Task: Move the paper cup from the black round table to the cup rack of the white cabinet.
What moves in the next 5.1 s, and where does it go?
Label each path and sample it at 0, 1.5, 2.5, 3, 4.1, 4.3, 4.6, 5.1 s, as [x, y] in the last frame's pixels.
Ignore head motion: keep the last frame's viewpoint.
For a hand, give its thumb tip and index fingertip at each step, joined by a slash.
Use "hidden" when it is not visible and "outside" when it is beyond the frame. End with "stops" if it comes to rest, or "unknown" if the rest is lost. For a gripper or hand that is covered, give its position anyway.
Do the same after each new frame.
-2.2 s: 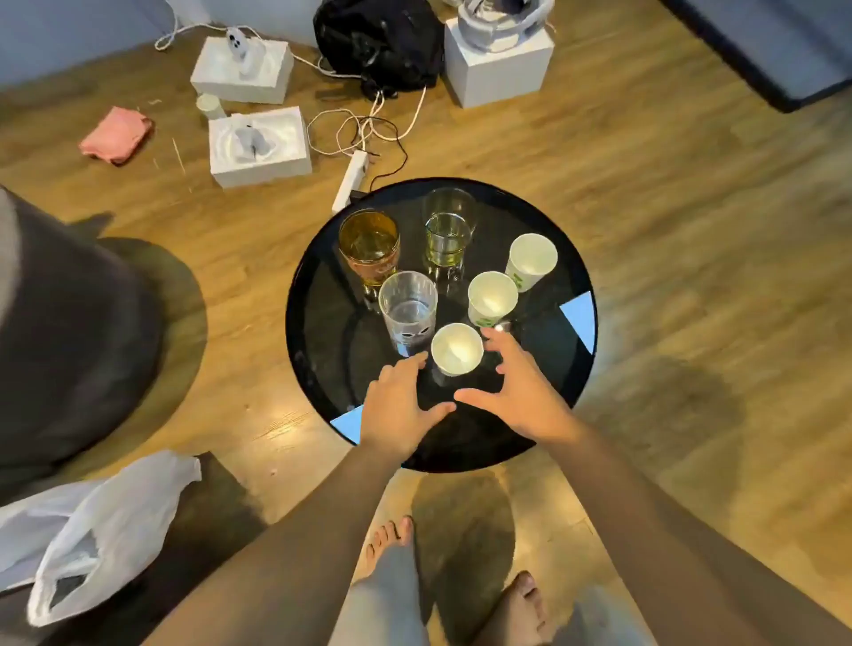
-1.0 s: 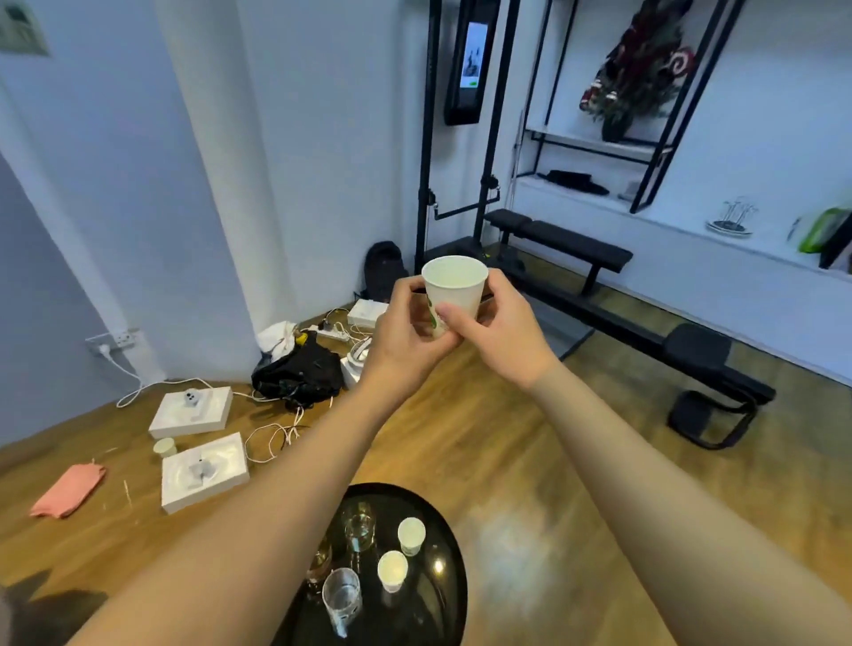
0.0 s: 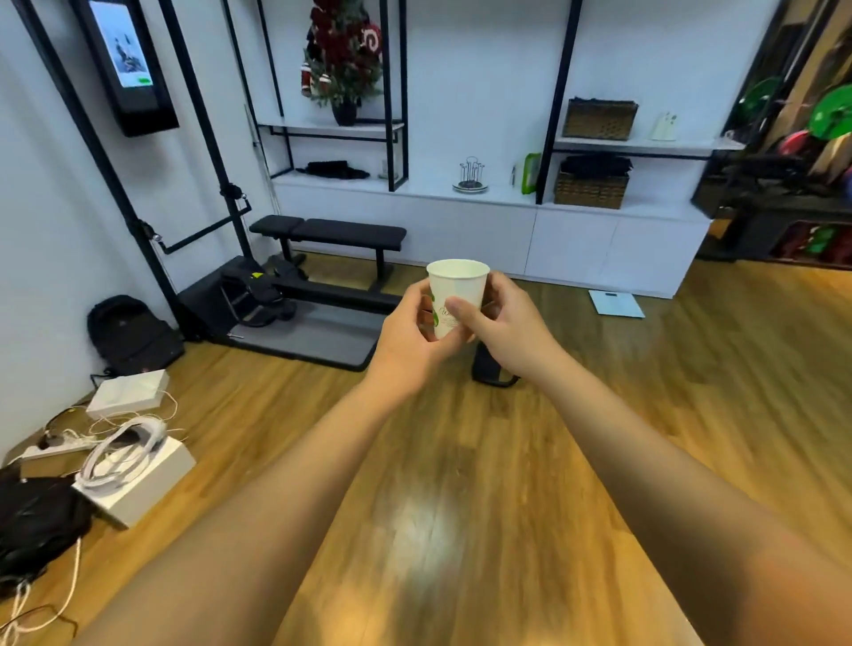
white paper cup: [457, 292] [585, 145] [530, 130] [505, 136] [477, 163] stops
left hand: [471, 316]/[444, 278] [590, 155]/[576, 146] [534, 136]/[529, 124] [510, 139]/[504, 133] [475, 164]/[473, 164] stops
right hand: [446, 295]/[463, 269] [586, 145]/[586, 142] [530, 134]/[536, 130] [506, 136]/[509, 134] [481, 159]/[478, 157] [481, 164]/[477, 163] stops

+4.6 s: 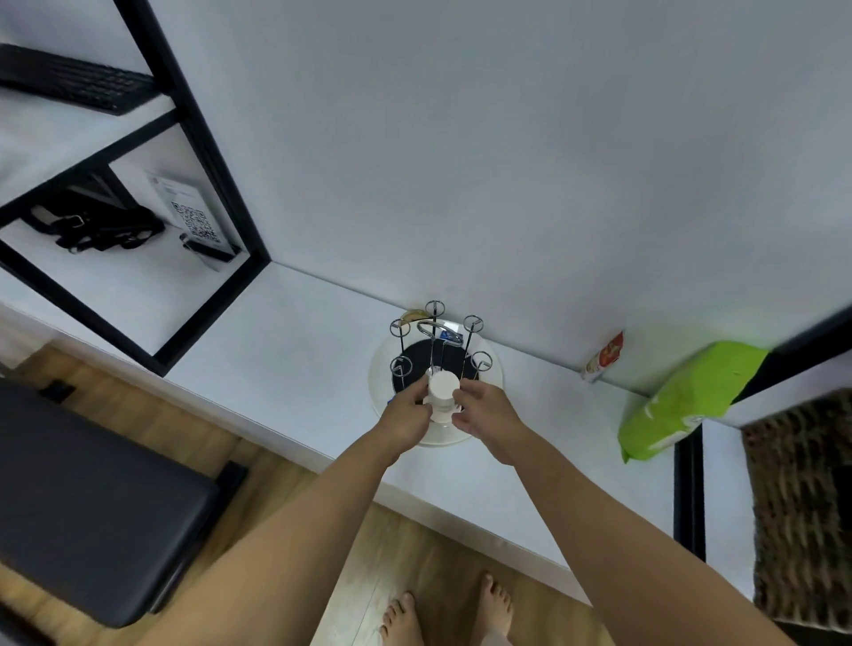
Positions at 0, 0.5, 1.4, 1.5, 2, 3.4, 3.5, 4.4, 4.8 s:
left hand: [423, 411]/[429, 375] [424, 405]/[434, 374] [563, 93]/outside [631, 167]/[625, 65] outside unknown
right hand: [455, 397]/[447, 392] [457, 395]/[451, 389] [571, 127]/outside [641, 191]/[731, 67] outside unknown

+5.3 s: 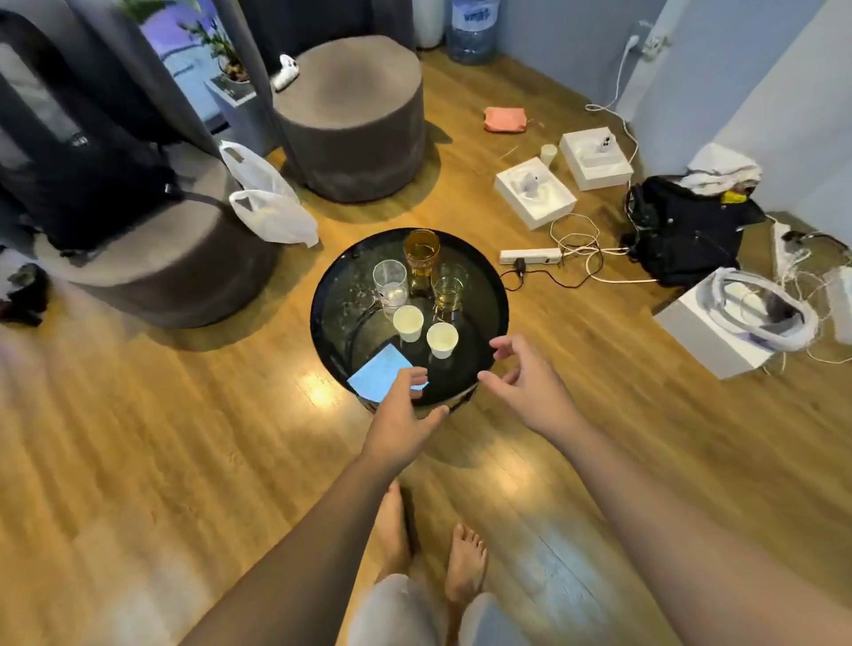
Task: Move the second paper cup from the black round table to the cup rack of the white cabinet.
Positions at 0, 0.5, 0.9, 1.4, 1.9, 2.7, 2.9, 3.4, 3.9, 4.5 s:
white paper cup: [442, 340] [442, 340] [456, 310] outside outside hidden hidden hidden hidden hidden
left hand: [447, 409]/[427, 373] [448, 365]/[424, 338] [463, 331]/[447, 305] outside outside unknown
right hand: [482, 374]/[491, 347] [444, 361]/[460, 333] [446, 324]/[462, 294] outside unknown

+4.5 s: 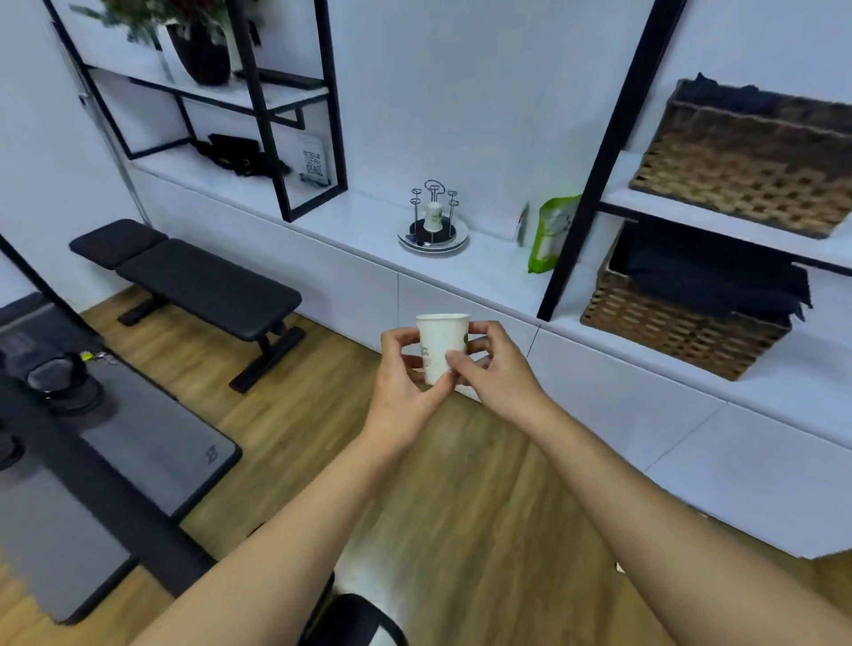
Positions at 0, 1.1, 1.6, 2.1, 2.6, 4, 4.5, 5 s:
white paper cup: [442, 346] [416, 176] [416, 181] [416, 199] [415, 204] hidden hidden hidden
left hand: [458, 366]/[423, 335] [407, 176]/[409, 172] [405, 178]/[410, 178] [407, 199]/[414, 198] [407, 203]/[409, 200] [185, 235]/[178, 224] [264, 570]/[243, 566] unknown
right hand: [446, 352]/[463, 330] [427, 175]/[424, 172] [425, 177]/[421, 179] [419, 195]/[418, 199] [423, 192]/[429, 196] [183, 217]/[172, 212] [187, 533]/[161, 547] unknown

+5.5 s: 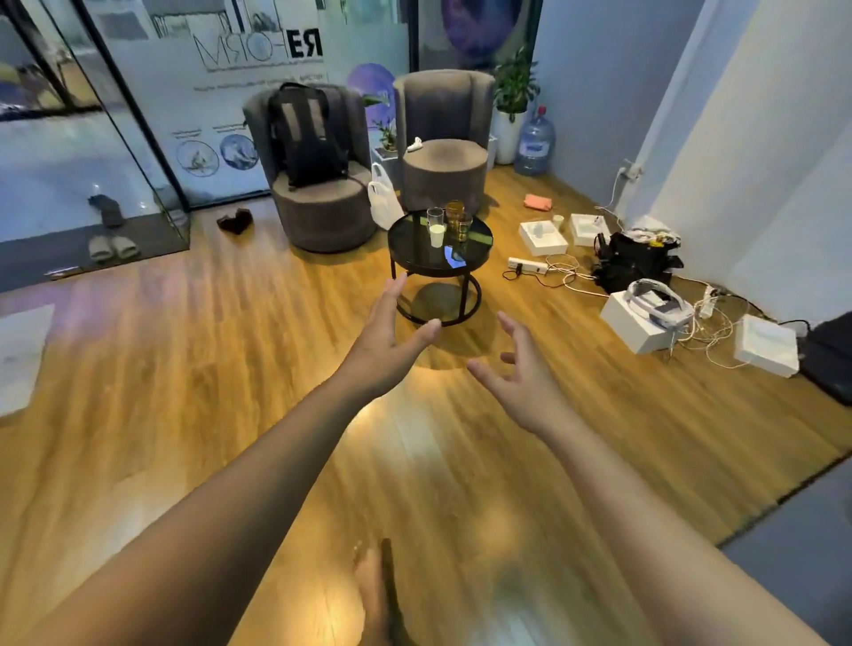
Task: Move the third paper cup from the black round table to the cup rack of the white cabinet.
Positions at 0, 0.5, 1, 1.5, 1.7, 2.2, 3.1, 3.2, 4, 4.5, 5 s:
white paper cup: [437, 234] [437, 234] [437, 234] [437, 234] [440, 221] [506, 92] [584, 69] [590, 79] [626, 274] outside hidden
left hand: [440, 319]/[405, 269] [423, 198]/[408, 172] [430, 202]/[418, 194] [438, 244]/[433, 233] [442, 228]/[440, 218] [506, 111]/[508, 96] [574, 98]/[603, 79] [580, 114]/[614, 91] [585, 328]/[703, 334] outside unknown
right hand: [468, 360]/[499, 309] [445, 210]/[466, 190] [442, 195]/[458, 193] [432, 235]/[449, 229] [435, 221]/[446, 217] [495, 87]/[514, 87] [578, 81]/[607, 72] [584, 90]/[613, 83] [625, 297]/[687, 328] outside unknown

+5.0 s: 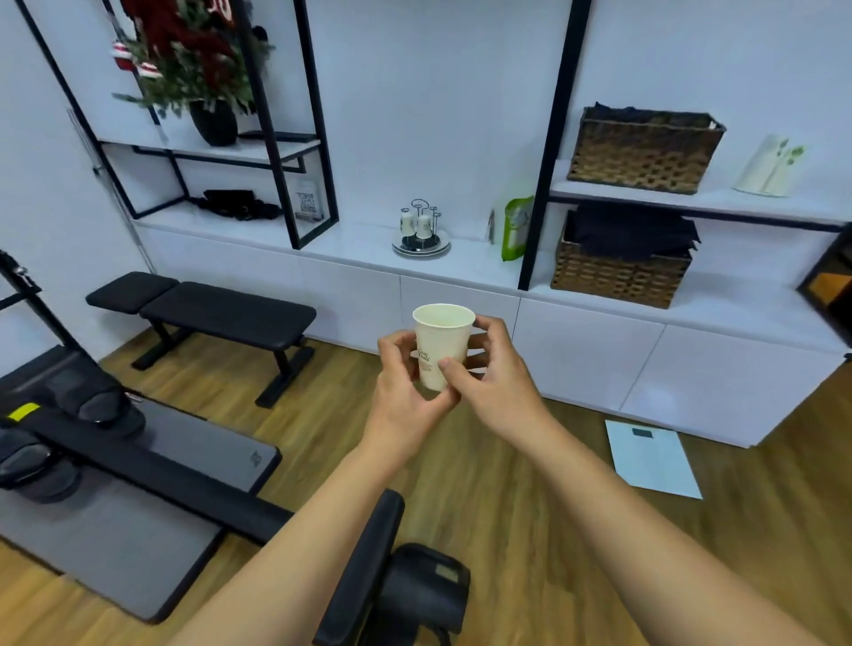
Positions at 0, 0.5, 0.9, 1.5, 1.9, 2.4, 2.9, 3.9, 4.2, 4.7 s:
white paper cup: [442, 341] [510, 225] [474, 184] [449, 168] [444, 172] [438, 193] [438, 206] [437, 169] hidden hidden
left hand: [462, 380]/[420, 340] [514, 261]/[486, 241] [472, 217]/[459, 197] [446, 189]/[443, 175] [444, 186]/[438, 178] [438, 202]/[434, 197] [437, 217]/[429, 211] [389, 144]/[378, 132] [353, 143]/[337, 134] [328, 201]/[292, 201]
right hand: [441, 360]/[461, 320] [500, 244]/[519, 233] [472, 199]/[481, 196] [455, 181]/[455, 178] [447, 182]/[447, 184] [443, 198]/[442, 203] [442, 209]/[442, 211] [394, 139]/[392, 128] [354, 141]/[348, 132] [313, 204]/[295, 191]

